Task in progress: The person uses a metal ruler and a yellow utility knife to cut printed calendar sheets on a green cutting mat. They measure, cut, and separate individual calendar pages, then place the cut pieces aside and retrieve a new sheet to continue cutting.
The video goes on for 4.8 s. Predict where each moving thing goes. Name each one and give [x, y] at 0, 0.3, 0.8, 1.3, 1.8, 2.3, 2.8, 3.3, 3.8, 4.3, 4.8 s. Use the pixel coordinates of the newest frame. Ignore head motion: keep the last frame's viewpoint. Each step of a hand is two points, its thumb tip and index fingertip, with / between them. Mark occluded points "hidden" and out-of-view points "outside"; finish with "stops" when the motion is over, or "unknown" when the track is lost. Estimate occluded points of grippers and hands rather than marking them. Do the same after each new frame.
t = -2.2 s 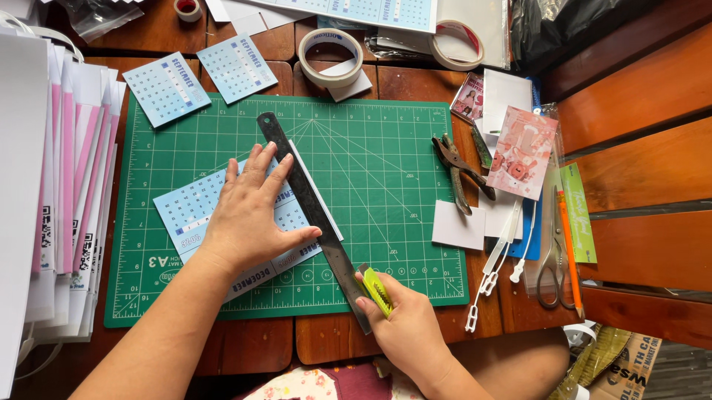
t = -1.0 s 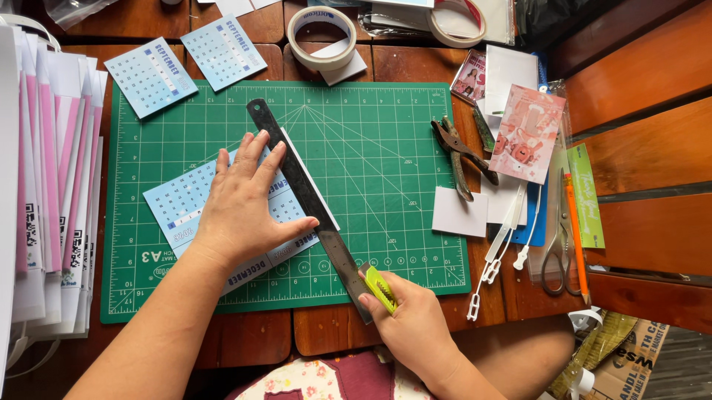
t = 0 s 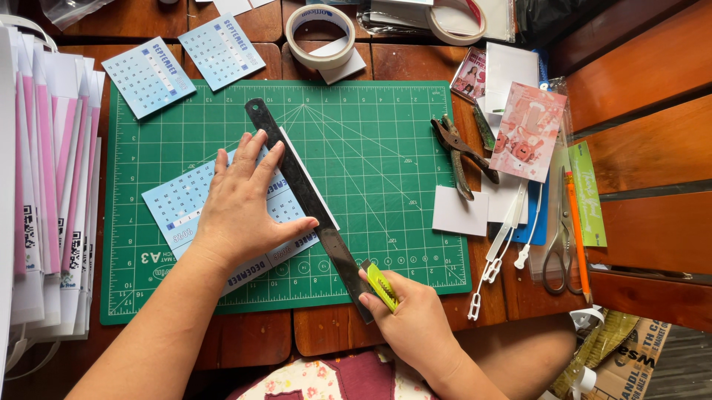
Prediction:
yellow utility knife: [383, 289] [383, 289] [382, 289] [383, 288] [383, 289] [382, 288] [382, 287] [397, 284] [365, 214] [301, 153] [291, 149]
right hand: [363, 296]/[360, 272] [363, 296]/[360, 272] [363, 297]/[360, 274] [363, 297]/[360, 274] [363, 296]/[359, 273] [363, 296]/[358, 275] [362, 296]/[360, 275] [369, 296]/[371, 266] [360, 202]/[357, 180] [301, 169]/[294, 134] [297, 167]/[291, 137]

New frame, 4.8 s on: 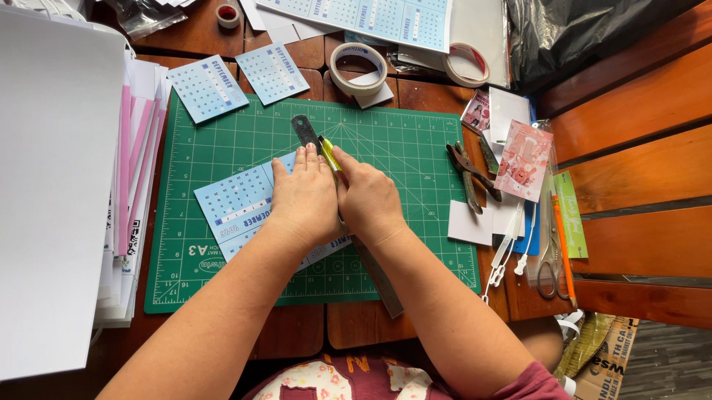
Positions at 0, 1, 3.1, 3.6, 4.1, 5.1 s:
yellow utility knife: [333, 159] [357, 208] [400, 172] [395, 173] [412, 178] [574, 357]
right hand: [337, 175]/[333, 148] [367, 227]/[358, 198] [399, 193]/[404, 191] [398, 193]/[407, 196] [409, 198]/[417, 205] [555, 363]/[554, 363]

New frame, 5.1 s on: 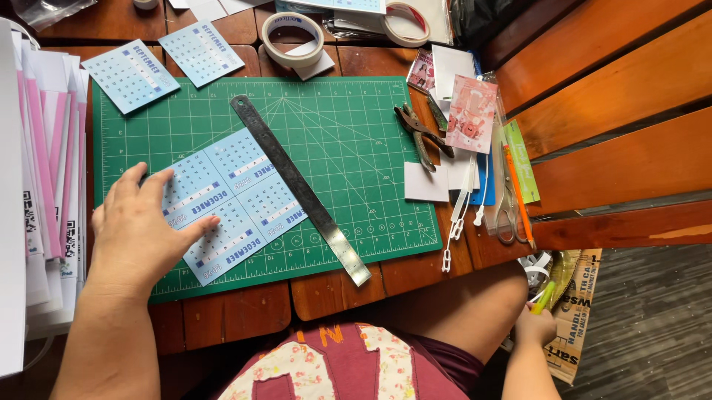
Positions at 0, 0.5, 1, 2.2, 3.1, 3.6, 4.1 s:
metal ruler: [299, 188] [299, 188] [304, 188] [343, 176] [295, 203] [279, 218] [281, 219]
yellow utility knife: [544, 298] [662, 312] [359, 258] [412, 258] [365, 277] [353, 279] [357, 277]
blue calendar sheet with December pages: [230, 202] [231, 200] [231, 196] [238, 199] [266, 194] stops
left hand: [215, 221]/[168, 171] [231, 258]/[190, 172] [241, 261]/[207, 182] [228, 191]/[184, 161] [235, 178]/[222, 152] [279, 224]/[240, 161] [279, 220]/[244, 161]
right hand: [528, 306]/[527, 306] [635, 293]/[642, 290] [345, 289]/[367, 252] [391, 286]/[390, 256] [348, 304]/[343, 270] [334, 305]/[328, 271] [339, 299]/[332, 275]

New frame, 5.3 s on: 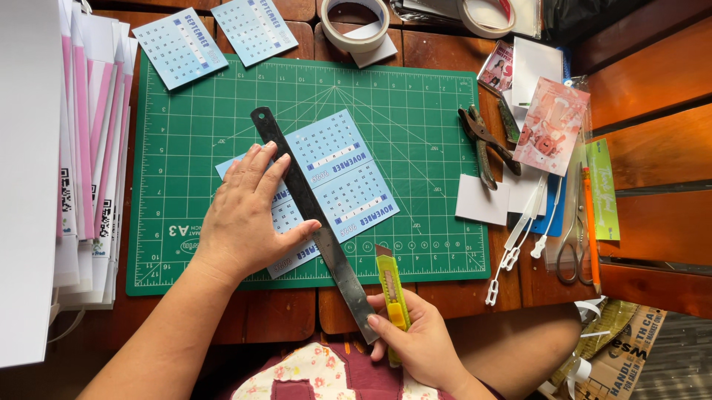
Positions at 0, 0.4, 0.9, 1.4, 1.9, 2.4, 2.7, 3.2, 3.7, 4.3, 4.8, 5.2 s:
yellow utility knife: [393, 299] [392, 295] [393, 296] [393, 295] [393, 295] [394, 296] [429, 285] [319, 169] [295, 164] [288, 165] [296, 183] [307, 206]
left hand: [316, 227]/[286, 157] [316, 227]/[286, 157] [316, 227]/[287, 156] [317, 227]/[288, 156] [317, 227]/[287, 157] [320, 227]/[285, 155] [325, 225]/[285, 152] [323, 230]/[286, 159] [312, 220]/[286, 158] [302, 209]/[287, 156] [313, 220]/[287, 158] [320, 228]/[286, 158]
right hand: [368, 319]/[367, 304] [369, 318]/[368, 303] [371, 317]/[368, 303] [370, 318]/[368, 304] [370, 317]/[368, 304] [370, 317]/[368, 303] [413, 297]/[403, 269] [327, 191]/[322, 147] [309, 186]/[300, 145] [304, 186]/[294, 149] [313, 202]/[302, 165] [320, 230]/[312, 191]

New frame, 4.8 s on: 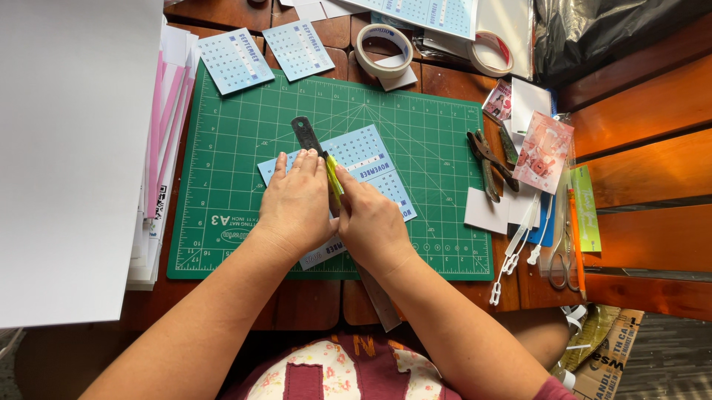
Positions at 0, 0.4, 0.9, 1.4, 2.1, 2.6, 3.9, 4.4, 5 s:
metal ruler: [338, 220] [343, 221] [346, 217] [347, 217] [350, 219] [340, 223] [442, 141] [449, 156] [449, 156]
yellow utility knife: [335, 181] [346, 201] [363, 234] [377, 259] [396, 265] [386, 288] [470, 185] [472, 200] [472, 200]
blue calendar sheet with December pages: [330, 194] [333, 196] [333, 195] [308, 206] [312, 221] [319, 212] [314, 212] [305, 209] [316, 196]
blue November calendar piece: hidden hidden hidden [378, 180] [378, 180] [378, 180] [378, 180] [377, 171] [338, 219]
left hand: [339, 219]/[319, 162] [346, 226]/[320, 162] [348, 225]/[320, 161] [351, 228]/[320, 159] [345, 214]/[311, 150] [305, 206]/[274, 161] [275, 197]/[270, 188] [267, 203]/[260, 193] [282, 185]/[286, 193]
right hand: [345, 201]/[338, 167] [352, 225]/[347, 190] [373, 261]/[363, 225] [390, 296]/[381, 253] [368, 319]/[402, 264] [384, 316]/[401, 306] [451, 191]/[476, 176] [377, 204]/[412, 178] [359, 228]/[367, 211]

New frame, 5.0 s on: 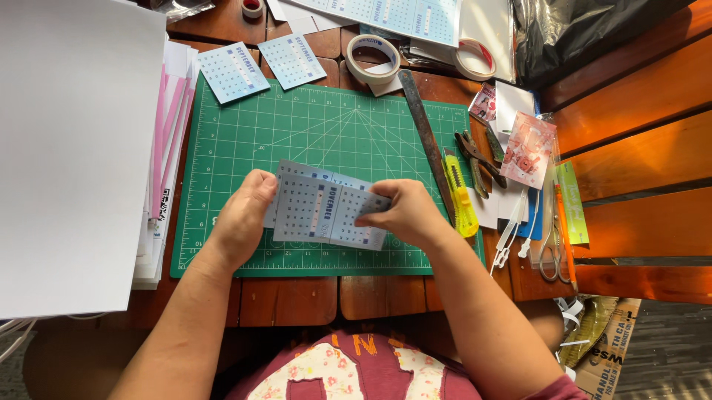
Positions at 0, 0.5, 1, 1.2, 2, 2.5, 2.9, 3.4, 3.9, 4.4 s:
blue calendar sheet with December pages: [311, 194] [349, 194] [354, 170] [355, 169] [354, 170] [357, 166] [353, 170] [341, 161] [324, 160] [325, 161]
blue November calendar piece: [332, 211] [351, 192] [355, 173] [356, 171] [357, 171] [359, 168] [356, 172] [342, 162] [323, 160] [326, 159]
left hand: [279, 185]/[284, 193] [315, 196]/[303, 192] [316, 170]/[308, 134] [318, 170]/[306, 131] [318, 170]/[321, 166] [318, 174]/[321, 171] [317, 170]/[317, 167] [314, 183]/[285, 139] [299, 182]/[300, 161] [309, 171]/[316, 168]
right hand: [354, 225]/[361, 209] [379, 193]/[412, 146] [390, 179]/[417, 146] [387, 173]/[416, 141] [387, 173]/[399, 163] [384, 180]/[391, 171] [387, 180]/[391, 178] [379, 170]/[396, 143] [360, 162]/[358, 152] [416, 173]/[423, 161]

